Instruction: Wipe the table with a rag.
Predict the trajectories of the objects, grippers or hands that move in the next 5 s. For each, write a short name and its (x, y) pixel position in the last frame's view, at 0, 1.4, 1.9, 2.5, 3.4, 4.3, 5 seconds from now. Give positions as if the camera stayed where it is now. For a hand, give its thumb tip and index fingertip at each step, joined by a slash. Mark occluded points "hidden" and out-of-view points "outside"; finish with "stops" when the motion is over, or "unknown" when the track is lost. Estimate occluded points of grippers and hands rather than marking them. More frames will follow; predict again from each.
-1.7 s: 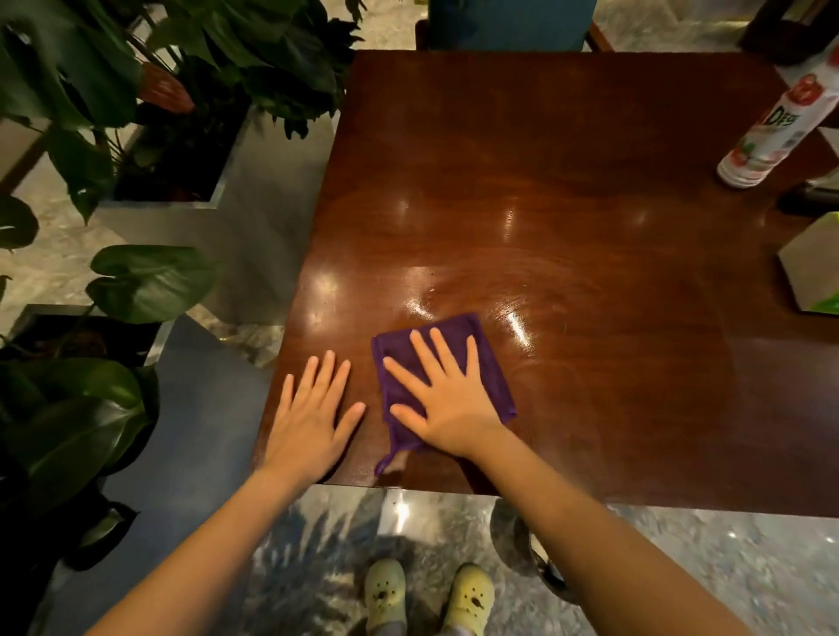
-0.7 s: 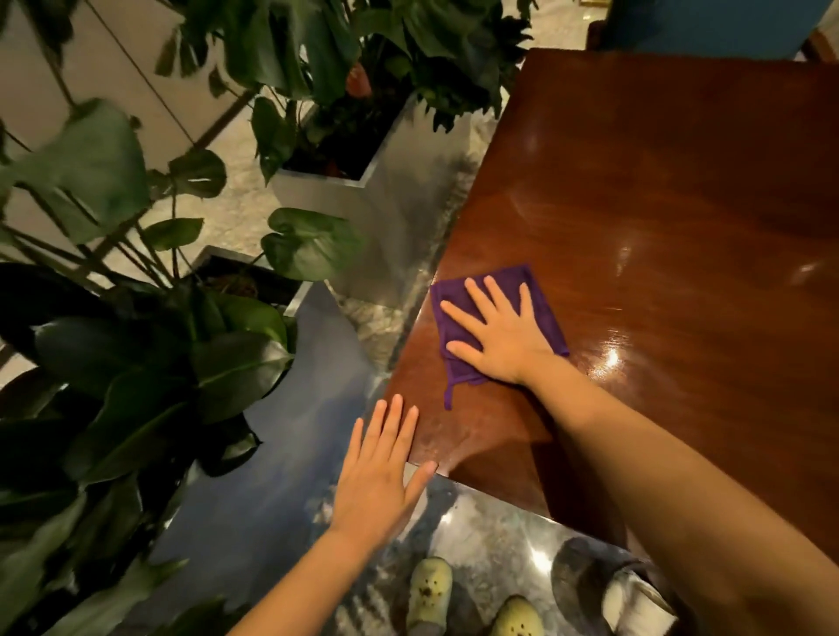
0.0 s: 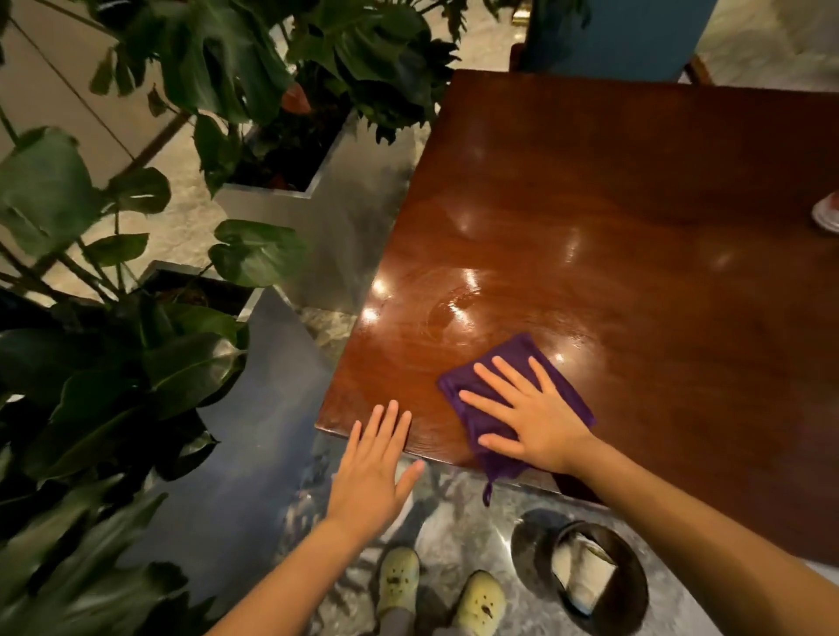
purple rag: (514, 403) (412, 417) (427, 323) (431, 378) (474, 390) (650, 438) (452, 394)
left hand: (425, 458)/(405, 412) (404, 371)/(412, 336) (398, 308)/(396, 299) (401, 372)/(400, 348) (385, 413)/(362, 372) (446, 420)/(428, 369) (370, 427)/(361, 381)
right hand: (481, 435)/(463, 388) (446, 387)/(446, 347) (472, 304)/(472, 293) (470, 377)/(455, 344) (460, 427)/(442, 391) (623, 455)/(631, 422) (414, 400)/(433, 370)

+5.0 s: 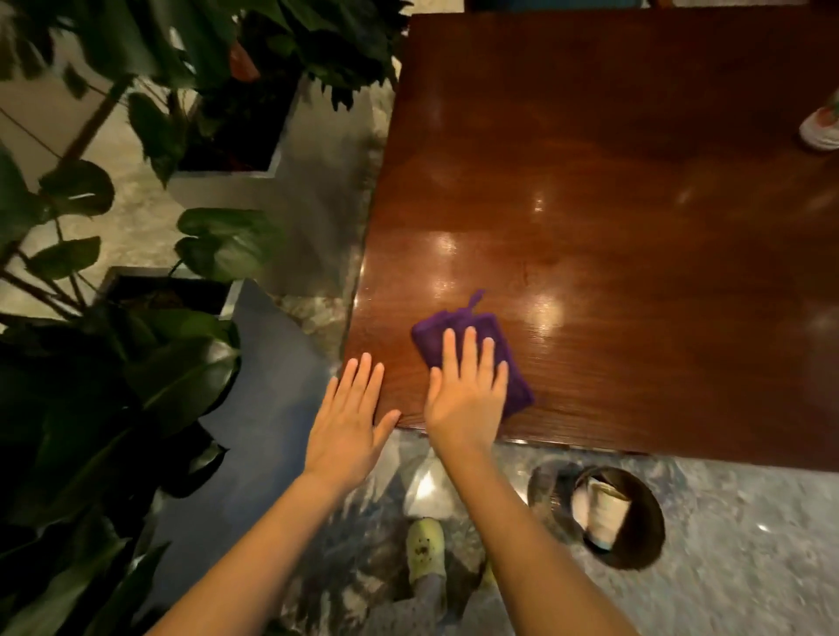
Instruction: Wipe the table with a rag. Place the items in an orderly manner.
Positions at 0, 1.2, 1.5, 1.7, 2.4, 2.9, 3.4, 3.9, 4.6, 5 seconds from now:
purple rag: (472, 363) (478, 379) (655, 371) (828, 397) outside outside outside stops
green tissue pack: outside outside outside outside outside outside outside outside outside (636, 149)
left hand: (396, 410)/(375, 363) (440, 376)/(433, 364) (632, 359)/(632, 343) (823, 384)/(830, 366) outside outside outside outside outside (627, 177)/(604, 102)
right hand: (434, 375)/(450, 341) (517, 398)/(521, 379) (725, 398)/(739, 372) outside outside outside outside outside outside (704, 163)/(685, 76)

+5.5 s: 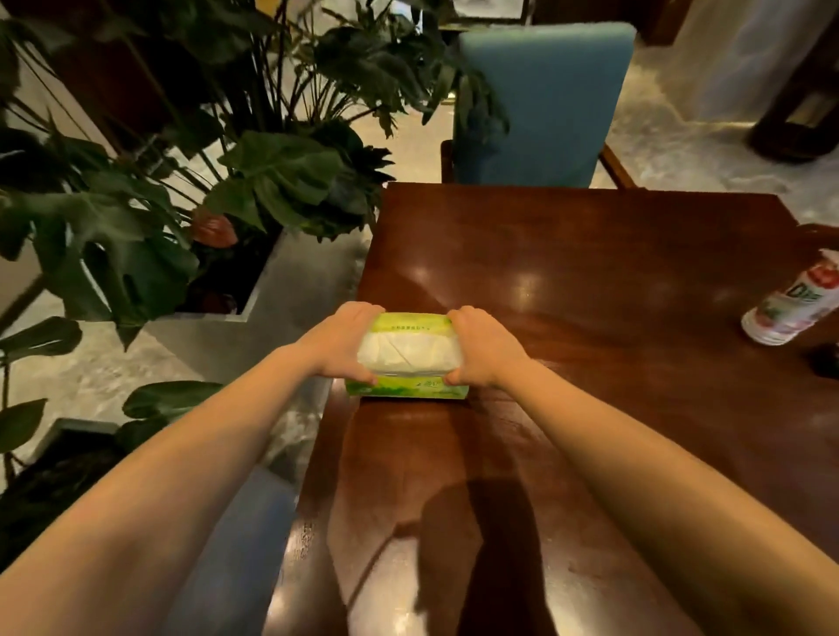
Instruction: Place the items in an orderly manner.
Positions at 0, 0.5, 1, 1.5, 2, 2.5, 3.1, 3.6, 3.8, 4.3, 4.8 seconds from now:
white bottle with red cap: (793, 302) (793, 302) (793, 302) (793, 302) (806, 295) (794, 300) (611, 290) (526, 326) (522, 334) (527, 341) (532, 342)
acrylic menu stand with black base: (827, 358) (827, 358) (827, 358) (827, 358) outside outside (695, 306) (615, 339) (614, 348) (634, 355) (638, 354)
left hand: (383, 383)/(383, 311) (371, 387)/(378, 302) (533, 323)/(523, 282) (817, 278)/(785, 238) outside outside/(835, 258) (653, 287)/(630, 245) (557, 326)/(529, 286) (554, 334)/(526, 295) (559, 345)/(537, 303) (555, 343)/(541, 302)
right hand: (441, 380)/(448, 317) (442, 400)/(448, 308) (617, 364)/(608, 308) outside outside outside (763, 255)/(747, 250) (650, 294)/(639, 285) (650, 307)/(645, 302) (674, 317)/(662, 309) (670, 332)/(660, 307)

